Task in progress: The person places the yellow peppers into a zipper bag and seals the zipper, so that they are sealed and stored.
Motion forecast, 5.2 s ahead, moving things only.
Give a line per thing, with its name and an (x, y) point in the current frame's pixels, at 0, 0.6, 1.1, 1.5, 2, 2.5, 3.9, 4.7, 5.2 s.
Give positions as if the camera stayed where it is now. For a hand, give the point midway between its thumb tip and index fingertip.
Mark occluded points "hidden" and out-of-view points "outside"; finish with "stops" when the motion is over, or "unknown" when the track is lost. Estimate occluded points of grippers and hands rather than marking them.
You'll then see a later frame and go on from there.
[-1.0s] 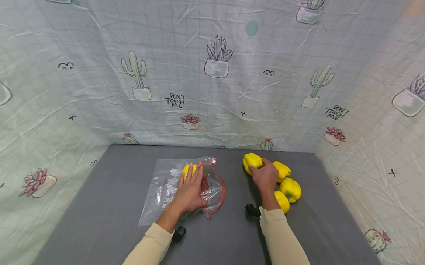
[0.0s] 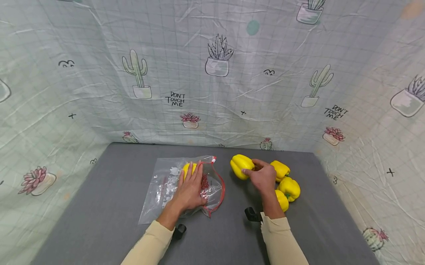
yellow bell pepper: (242, 166) (237, 171) (232, 175) (227, 179) (215, 182) (214, 179) (208, 174) (202, 169) (195, 168)
right hand: (248, 165) (243, 169) (238, 172) (233, 176) (220, 180) (218, 179) (209, 178) (208, 176) (205, 176)

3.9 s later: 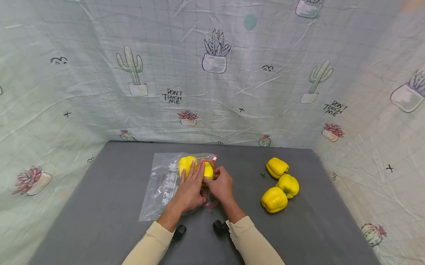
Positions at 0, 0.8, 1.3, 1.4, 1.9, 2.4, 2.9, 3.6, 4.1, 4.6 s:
yellow bell pepper: (207, 172) (200, 168) (193, 167) (192, 167) (187, 166) (183, 165) stops
right hand: (207, 176) (206, 174) (203, 174) (203, 174) (199, 175) (197, 176) (219, 162) (266, 150) (281, 164) (279, 165)

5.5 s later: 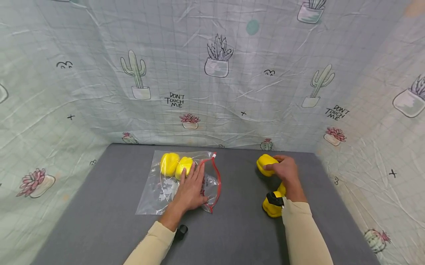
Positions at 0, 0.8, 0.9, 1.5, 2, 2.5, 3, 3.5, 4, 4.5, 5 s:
yellow bell pepper: (267, 165) (256, 168) (255, 169) (253, 169) (244, 171) (233, 174) (223, 179) (214, 184) (210, 185) (206, 186) (204, 185)
right hand: (269, 163) (258, 166) (258, 166) (256, 167) (246, 169) (236, 172) (225, 177) (217, 181) (211, 182) (207, 182) (205, 183)

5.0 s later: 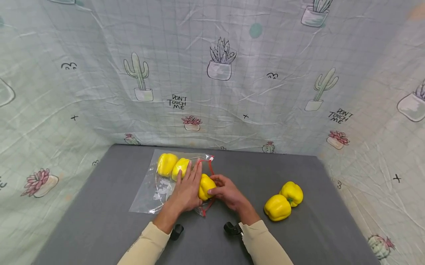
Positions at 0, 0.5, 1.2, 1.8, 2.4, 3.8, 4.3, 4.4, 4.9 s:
yellow bell pepper: (206, 187) (203, 188) (190, 183) (181, 180) (173, 182) stops
right hand: (206, 186) (199, 186) (195, 190) (193, 192) (190, 187) (243, 181) (276, 199) (275, 202) (270, 204)

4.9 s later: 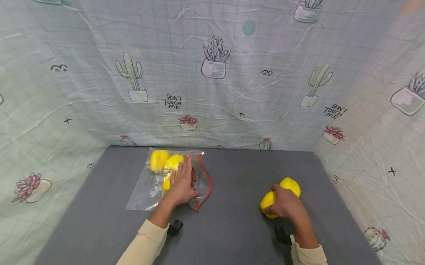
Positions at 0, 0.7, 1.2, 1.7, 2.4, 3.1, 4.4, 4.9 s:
yellow bell pepper: (270, 204) (254, 192) (242, 189) (229, 188) (212, 186) (203, 185) (199, 184) (198, 186)
right hand: (267, 202) (254, 190) (241, 185) (228, 185) (210, 183) (202, 182) stops

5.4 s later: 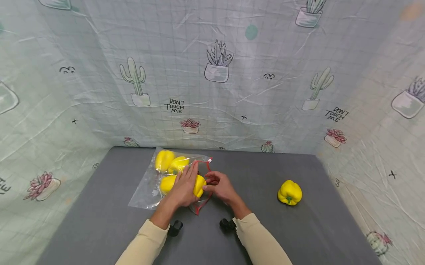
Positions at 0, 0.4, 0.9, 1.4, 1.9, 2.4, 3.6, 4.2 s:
yellow bell pepper: (198, 186) (196, 185) (194, 187) (175, 181) stops
yellow bell pepper: (290, 192) (290, 192) (290, 192) (290, 192) (290, 192) (290, 192) (285, 192) (276, 183)
left hand: (196, 181) (196, 181) (196, 179) (195, 179) (194, 178) (191, 174) (191, 170) (192, 170)
right hand: (201, 183) (196, 185) (194, 187) (192, 185) (201, 179) (233, 163) (286, 186) (275, 179)

